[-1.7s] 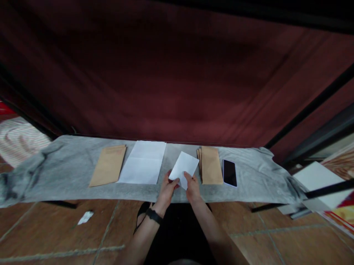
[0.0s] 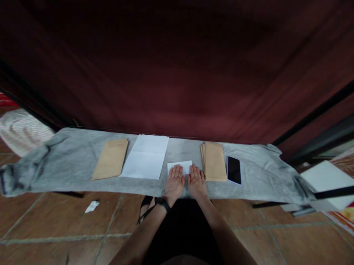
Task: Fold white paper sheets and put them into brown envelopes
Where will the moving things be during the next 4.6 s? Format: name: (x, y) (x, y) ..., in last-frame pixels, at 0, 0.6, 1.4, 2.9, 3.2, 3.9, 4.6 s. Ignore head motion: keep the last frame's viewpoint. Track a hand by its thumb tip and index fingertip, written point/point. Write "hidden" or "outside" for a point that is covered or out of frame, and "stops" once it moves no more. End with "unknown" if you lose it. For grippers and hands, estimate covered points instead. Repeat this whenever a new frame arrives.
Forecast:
brown envelope: (111, 158) (111, 158) (109, 160) (157, 182) (168, 193) (176, 193) (178, 193)
left hand: (183, 178)/(183, 168) (184, 172)/(185, 163) (114, 176)/(107, 170) (170, 201)/(170, 203) (177, 219)/(174, 198) (175, 209)/(184, 183) (175, 206)/(183, 182)
right hand: (190, 177)/(191, 167) (190, 177)/(191, 168) (182, 179)/(182, 169) (174, 190)/(171, 185) (188, 200)/(183, 194) (197, 193)/(191, 187) (202, 189)/(199, 186)

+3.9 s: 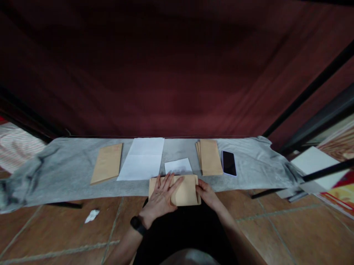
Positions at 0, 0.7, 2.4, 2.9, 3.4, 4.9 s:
folded white paper sheet: (178, 167) (178, 167) (178, 167) (178, 169) (177, 168) (185, 169)
brown envelope: (175, 190) (177, 190) (182, 214) (165, 209) (156, 203) (154, 206)
left hand: (174, 205)/(181, 179) (174, 203)/(180, 179) (173, 225)/(184, 204) (159, 218)/(156, 198) (154, 212)/(145, 196) (151, 214)/(141, 198)
right hand: (194, 187)/(188, 183) (199, 184)/(196, 181) unknown

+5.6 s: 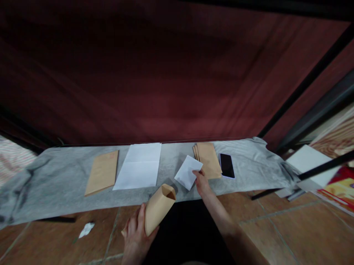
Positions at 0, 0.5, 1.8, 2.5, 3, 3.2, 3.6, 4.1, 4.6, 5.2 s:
folded white paper sheet: (189, 172) hidden (187, 188) (186, 190) (186, 189) (186, 192) (187, 191) (188, 191) hidden hidden
brown envelope: (154, 213) (156, 214) (157, 214) (166, 211) (168, 210) (169, 209) (169, 209) (170, 210) (169, 197) (169, 185)
left hand: (151, 223)/(143, 206) (155, 226)/(146, 204) (160, 226)/(148, 202) (168, 225)/(158, 199) (170, 224)/(160, 199) (171, 223)/(161, 199) (171, 223)/(162, 199) (171, 223)/(163, 199) (162, 215)/(145, 200) (171, 193)/(170, 188)

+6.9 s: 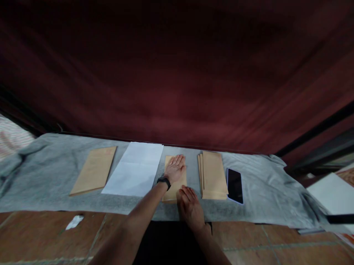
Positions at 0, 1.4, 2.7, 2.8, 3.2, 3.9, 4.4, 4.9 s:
left hand: (185, 167)/(186, 158) (177, 217)/(184, 202) (178, 220)/(183, 202) (178, 219)/(183, 202) (178, 220)/(184, 202) (178, 221)/(180, 204) (174, 214)/(174, 192) (180, 191)/(183, 181)
right hand: (183, 202)/(178, 191) (175, 180)/(172, 171) (173, 188)/(169, 180) (170, 181)/(167, 173) (168, 172)/(166, 164) (175, 194)/(175, 182) (181, 202)/(181, 188) (181, 202)/(181, 188)

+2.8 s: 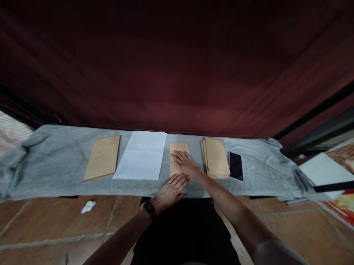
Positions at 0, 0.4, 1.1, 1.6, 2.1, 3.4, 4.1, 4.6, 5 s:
left hand: (186, 197)/(189, 183) (186, 197)/(191, 183) (186, 199)/(187, 185) (182, 193)/(180, 175) (185, 174)/(187, 165) (184, 179)/(185, 167) (186, 197)/(185, 180) (186, 184)/(186, 173) (184, 172)/(188, 161)
right hand: (176, 166)/(172, 159) (172, 158)/(170, 151) (181, 177)/(180, 166) (187, 183)/(186, 171) stops

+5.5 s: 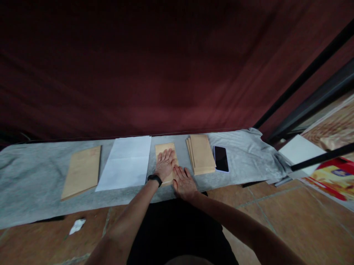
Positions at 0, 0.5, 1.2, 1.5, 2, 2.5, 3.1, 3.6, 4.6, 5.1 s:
left hand: (174, 161)/(174, 152) (175, 156)/(173, 148) (167, 189)/(168, 179) (164, 184)/(167, 181) (161, 182)/(161, 174) (163, 178)/(159, 171) (171, 177)/(170, 173) (162, 182)/(161, 175) (178, 155)/(179, 148) (176, 174)/(178, 165)
right hand: (174, 181)/(173, 169) (174, 182)/(173, 169) (175, 184)/(172, 177) (176, 178)/(173, 177) (171, 193)/(169, 181) (173, 187)/(174, 178) (174, 177)/(172, 182) (176, 188)/(173, 179) (173, 196)/(172, 179) (173, 194)/(173, 181)

